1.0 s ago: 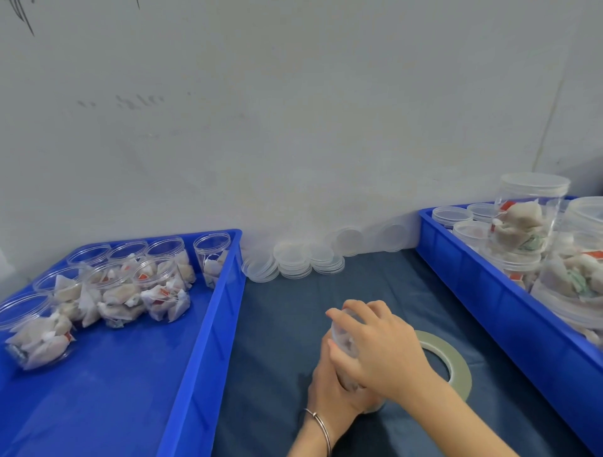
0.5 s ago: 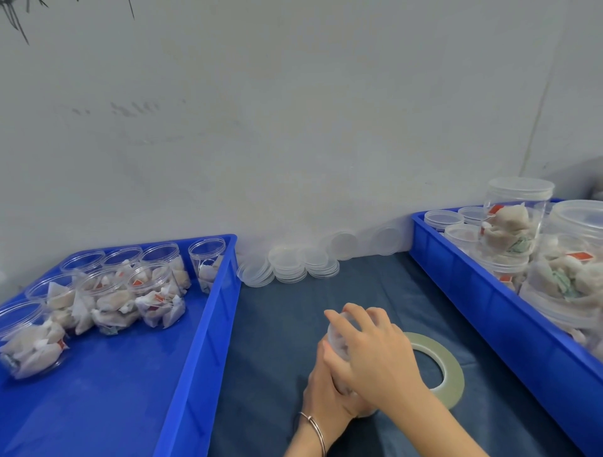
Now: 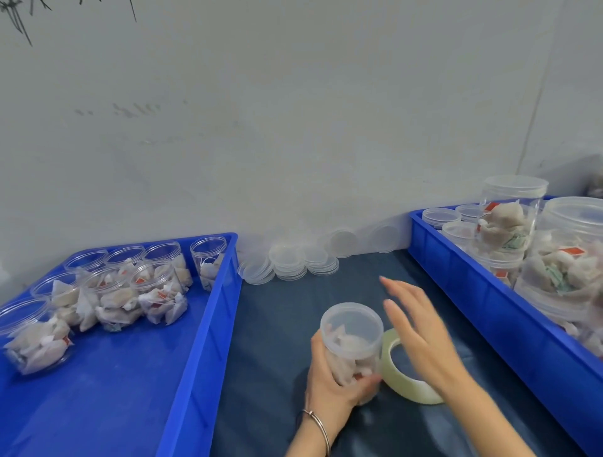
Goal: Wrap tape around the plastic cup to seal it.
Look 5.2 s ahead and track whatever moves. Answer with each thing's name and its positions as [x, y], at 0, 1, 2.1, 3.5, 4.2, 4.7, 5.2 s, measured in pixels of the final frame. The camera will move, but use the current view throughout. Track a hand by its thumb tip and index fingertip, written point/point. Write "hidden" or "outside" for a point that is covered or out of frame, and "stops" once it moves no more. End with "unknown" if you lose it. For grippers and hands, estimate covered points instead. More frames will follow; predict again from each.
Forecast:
roll of clear yellowish tape: [415, 367] [453, 366] [484, 351] [422, 338] [464, 331] [408, 283] [389, 292]
left hand: [382, 384]/[340, 324] [451, 356]/[427, 302] [396, 379]/[387, 387] [337, 348]/[345, 329] [365, 368]/[335, 335] [351, 376]/[324, 338] [344, 358]/[331, 307]
right hand: [379, 303]/[371, 283] [418, 402]/[442, 402] [423, 399]/[438, 317] [387, 361]/[360, 328] [471, 346]/[476, 352] [394, 301]/[404, 291] [384, 305]/[390, 311]

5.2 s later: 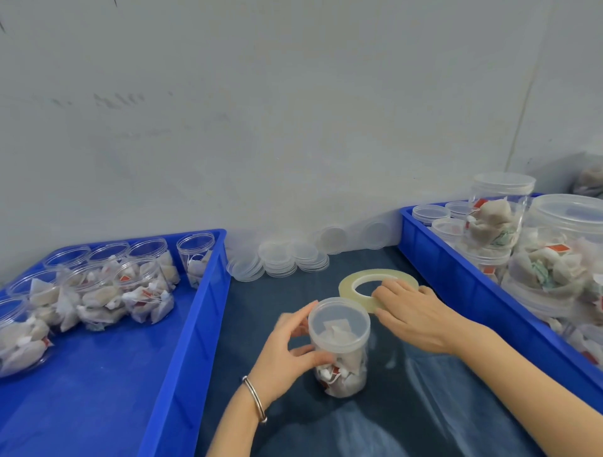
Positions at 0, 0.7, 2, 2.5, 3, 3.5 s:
clear lidded plastic cup of sachets: [340, 348] [334, 363] [352, 350] [357, 343] [363, 342] [348, 317]
roll of clear yellowish tape: [378, 289] [417, 320] [400, 290] [403, 285] [435, 314] [448, 368]
left hand: [332, 357]/[319, 305] [356, 382]/[323, 322] [378, 327]/[347, 290] [380, 321]/[365, 300] [389, 316]/[379, 300] [368, 293]/[358, 279]
right hand: [372, 302]/[379, 308] [419, 351]/[434, 341] [390, 313]/[409, 310] [386, 305]/[404, 306] [397, 316]/[419, 335] [411, 363]/[428, 393]

